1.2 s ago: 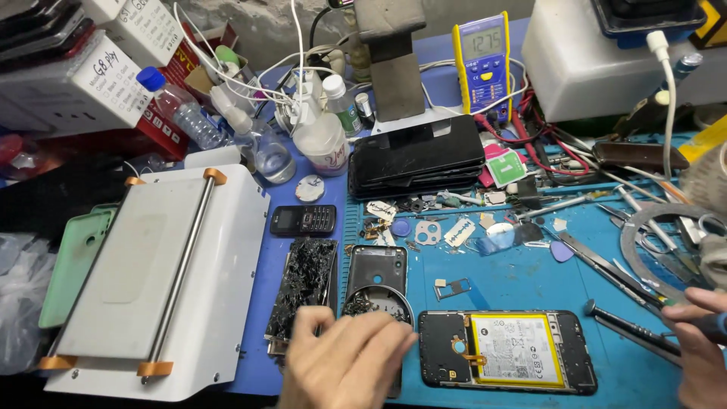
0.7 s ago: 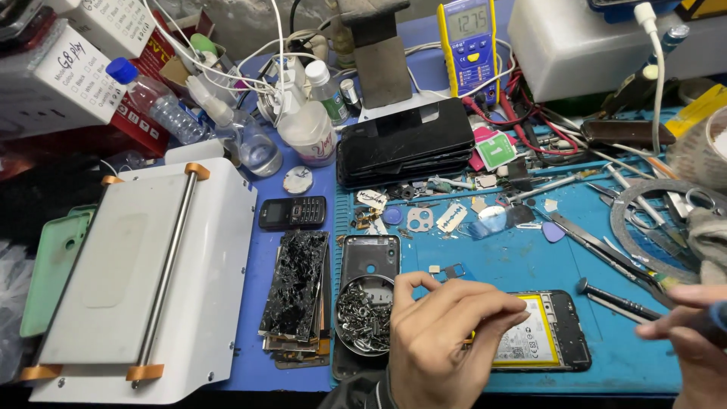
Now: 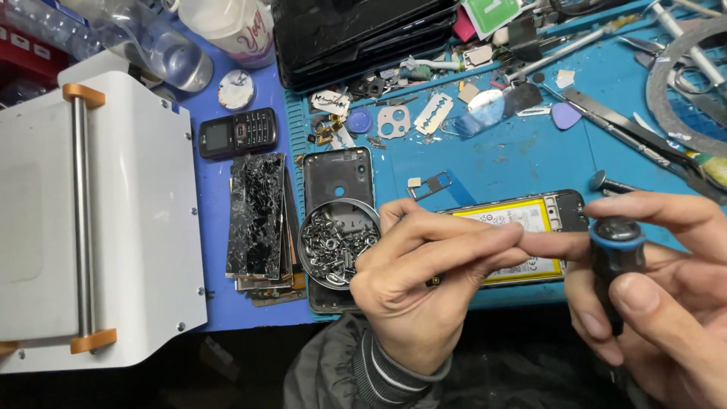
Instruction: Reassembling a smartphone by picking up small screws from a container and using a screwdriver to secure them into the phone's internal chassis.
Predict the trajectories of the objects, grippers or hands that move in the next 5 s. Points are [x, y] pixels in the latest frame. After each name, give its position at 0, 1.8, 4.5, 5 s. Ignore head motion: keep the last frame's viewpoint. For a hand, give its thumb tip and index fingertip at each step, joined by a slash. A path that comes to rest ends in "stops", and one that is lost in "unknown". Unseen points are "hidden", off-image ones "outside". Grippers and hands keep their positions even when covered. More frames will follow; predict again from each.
left hand: [527, 263]/[513, 239] [272, 292]/[266, 291] [274, 266]/[287, 281] [280, 279]/[286, 279]

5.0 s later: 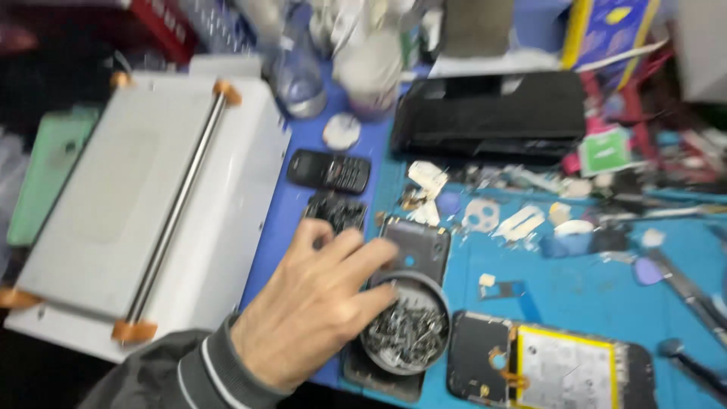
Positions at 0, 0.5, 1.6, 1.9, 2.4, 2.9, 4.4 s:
black screwdriver with blue ring: hidden hidden outside outside outside [726, 391] hidden
tiny silver screw: hidden hidden hidden [648, 344] [634, 393] [636, 402] hidden
left hand: [380, 293]/[383, 295] [389, 285]/[401, 274] [649, 357]/[657, 351] [627, 342]/[648, 335] [642, 386]/[640, 375] [636, 395]/[640, 381] [373, 291]/[383, 286]

